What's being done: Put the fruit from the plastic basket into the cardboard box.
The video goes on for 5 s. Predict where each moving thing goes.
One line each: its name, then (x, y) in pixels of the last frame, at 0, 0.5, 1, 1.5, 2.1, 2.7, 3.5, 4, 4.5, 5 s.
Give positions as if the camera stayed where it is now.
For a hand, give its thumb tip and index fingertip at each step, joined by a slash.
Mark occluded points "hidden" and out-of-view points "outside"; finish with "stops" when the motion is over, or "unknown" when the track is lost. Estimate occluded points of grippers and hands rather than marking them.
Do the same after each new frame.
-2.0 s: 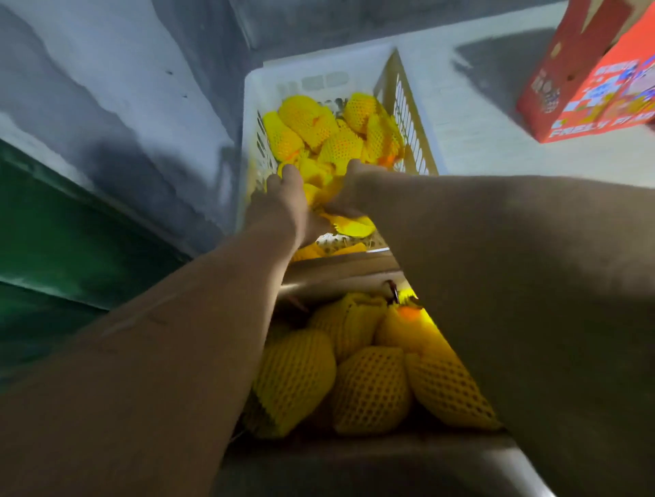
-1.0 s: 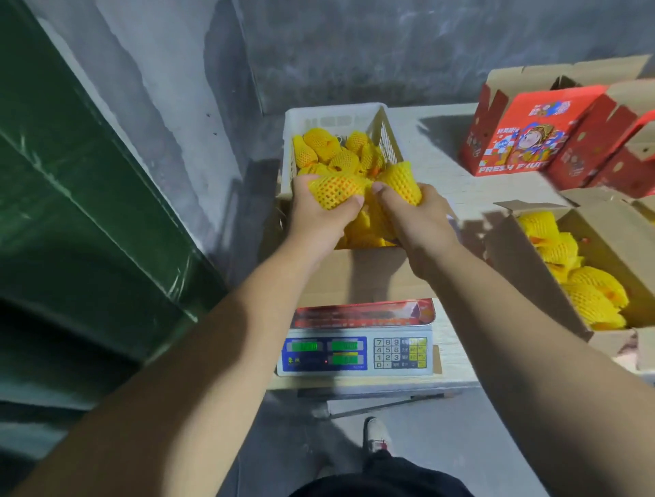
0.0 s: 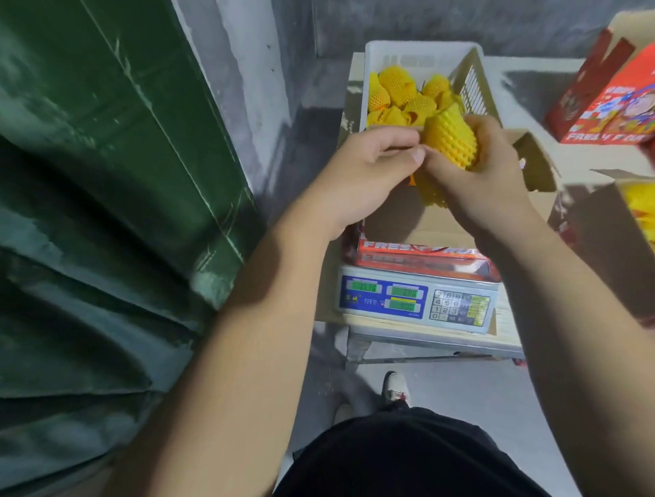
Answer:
fruit in yellow foam net: (447, 143) (433, 149) (426, 171) (494, 155) (508, 155) stops
fruit in yellow foam net: hidden hidden hidden hidden hidden hidden (444, 92) (431, 125) (439, 75) (419, 82)
left hand: (411, 154)/(414, 137) (401, 162)/(407, 124) (395, 180)/(404, 148) (379, 179)/(387, 150) (366, 183)/(377, 165) (380, 167)/(394, 151) (429, 101)/(433, 102) (422, 122)/(425, 124) (443, 94)/(440, 73) (400, 121)/(401, 86)
right hand: (418, 145)/(443, 128) (417, 155)/(430, 131) (398, 174)/(410, 157) (463, 158)/(516, 115) (394, 187)/(396, 153) (401, 174)/(399, 149) (449, 108)/(447, 96) (439, 147)/(427, 128) (433, 89)/(428, 82) (399, 100)/(419, 60)

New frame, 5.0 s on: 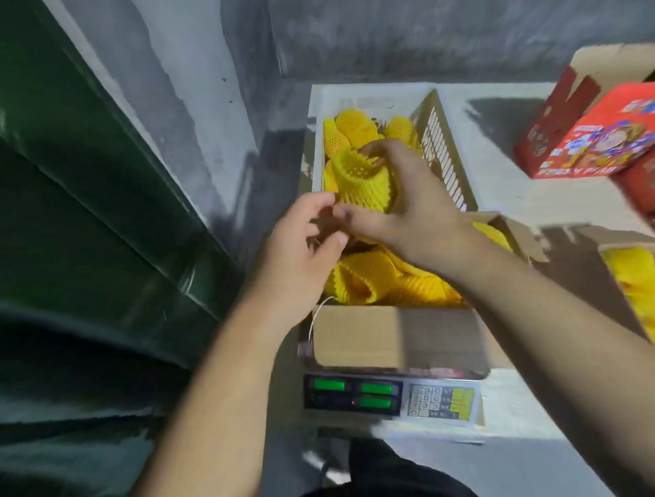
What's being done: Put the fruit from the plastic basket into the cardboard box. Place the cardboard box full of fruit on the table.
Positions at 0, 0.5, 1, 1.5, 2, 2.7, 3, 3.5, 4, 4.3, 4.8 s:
fruit in yellow foam net: (363, 182) (320, 242) (345, 231) stops
red cardboard fruit box: (399, 302) (399, 302) (399, 302) (399, 302) (399, 302) (401, 288) (396, 291) (421, 287) (636, 301) (574, 312) (556, 335)
left hand: (344, 232)/(341, 191) (301, 340)/(309, 303) (299, 360)/(313, 335) (282, 370)/(299, 359) (342, 369)/(368, 375) (356, 246)/(338, 210) (338, 246)/(338, 217) (367, 207)/(364, 233) (621, 167)/(635, 185) (609, 165)/(604, 187) (596, 204)/(583, 218)
right hand: (339, 211)/(362, 156) (306, 289)/(313, 221) (317, 332)/(323, 277) (349, 365)/(340, 317) (360, 366)/(353, 328) (505, 273)/(509, 240) (509, 263)/(497, 263) (591, 310)/(574, 310) outside outside outside

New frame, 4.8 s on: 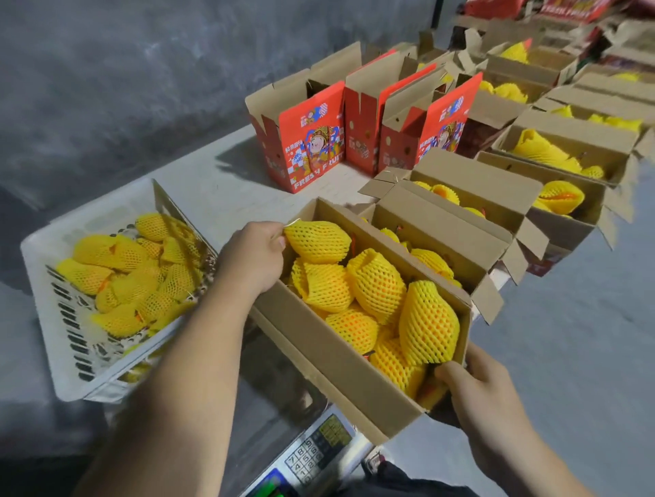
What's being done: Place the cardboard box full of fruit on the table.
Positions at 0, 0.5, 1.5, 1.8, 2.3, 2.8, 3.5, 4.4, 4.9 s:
red cardboard fruit box: (358, 318) (365, 333) (359, 326) (318, 282) stops
red cardboard fruit box: (430, 123) (430, 123) (430, 123) (430, 123) (430, 123) (431, 120) (419, 140) (427, 140) (457, 74)
left hand: (280, 234)/(281, 249) (308, 268)/(313, 251) (332, 333)/(307, 291) (366, 261)/(368, 240) (460, 162)/(464, 150) (438, 123)/(431, 119) (402, 128)/(407, 122) unknown
right hand: (441, 364)/(424, 352) (415, 372)/(426, 347) (410, 287)/(409, 282) (418, 278)/(409, 269) (469, 162)/(463, 161) (468, 83)/(475, 95) (465, 109)/(458, 107) (480, 118)/(477, 126) (512, 49)/(518, 48)

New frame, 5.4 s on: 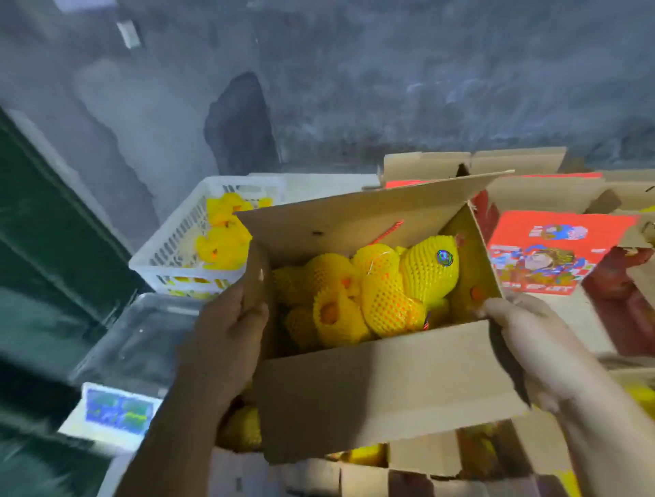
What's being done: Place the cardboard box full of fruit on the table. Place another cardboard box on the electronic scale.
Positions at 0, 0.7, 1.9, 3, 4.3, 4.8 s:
red cardboard fruit box: (374, 313) (115, 346) (151, 305) stops
left hand: (263, 307)/(271, 281) outside (94, 327)/(100, 309) (0, 338)/(13, 323) outside outside
right hand: (472, 315)/(472, 320) (166, 349)/(151, 353) (131, 321)/(197, 298) (49, 356)/(59, 328) outside/(1, 349) (0, 362)/(14, 339)

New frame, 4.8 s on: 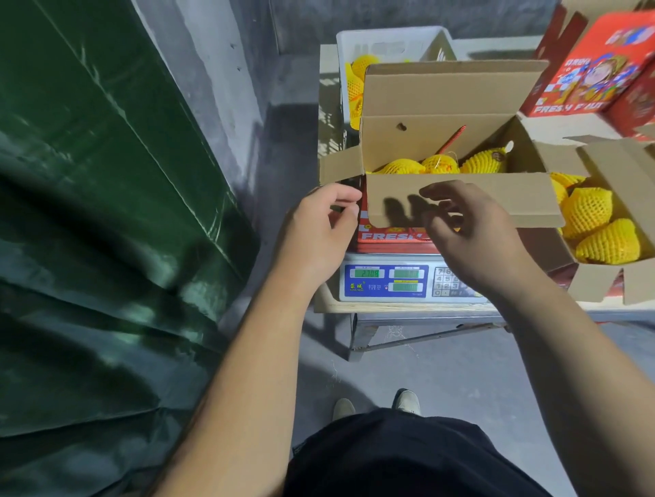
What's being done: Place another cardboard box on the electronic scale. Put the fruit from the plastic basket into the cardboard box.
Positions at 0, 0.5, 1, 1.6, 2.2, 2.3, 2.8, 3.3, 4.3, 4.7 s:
red cardboard fruit box: (450, 172) (441, 168) (434, 185) (448, 192) (438, 192) stops
fruit in yellow foam net: hidden hidden hidden hidden (401, 135) (401, 135) (399, 149) (396, 106) (395, 115) (399, 140)
left hand: (350, 204)/(358, 194) (392, 190)/(391, 176) (395, 200)/(385, 195) (424, 102)/(431, 99) (398, 123)/(396, 134) (394, 137)/(387, 148) (392, 156)/(384, 144) (403, 133)/(375, 105) (384, 148)/(380, 144) (385, 153)/(378, 149)
right hand: (430, 213)/(423, 190) (435, 158)/(449, 99) (450, 148)/(446, 114) (425, 118)/(425, 127) (414, 142)/(408, 123) (413, 153)/(400, 130) (420, 166)/(390, 148) (390, 120)/(382, 127) (386, 125)/(395, 145) (405, 159)/(398, 141)

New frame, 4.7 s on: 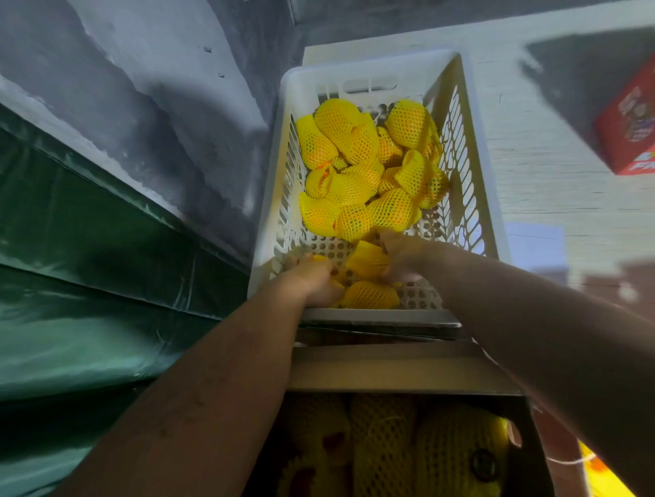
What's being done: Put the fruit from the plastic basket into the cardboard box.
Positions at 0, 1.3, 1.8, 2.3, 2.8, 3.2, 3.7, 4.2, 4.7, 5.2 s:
fruit in yellow foam net: (368, 259) (339, 258) (339, 256) (337, 251) outside outside outside outside outside outside
fruit in yellow foam net: (369, 296) (370, 295) (372, 294) (353, 392) hidden hidden hidden hidden hidden hidden
left hand: (339, 289)/(339, 265) (339, 260)/(337, 230) (339, 252)/(343, 225) (316, 260)/(342, 187) outside outside unknown
right hand: (381, 280)/(378, 240) (365, 290)/(364, 274) (368, 311)/(360, 273) (361, 289)/(328, 245) outside/(296, 476) outside outside unknown

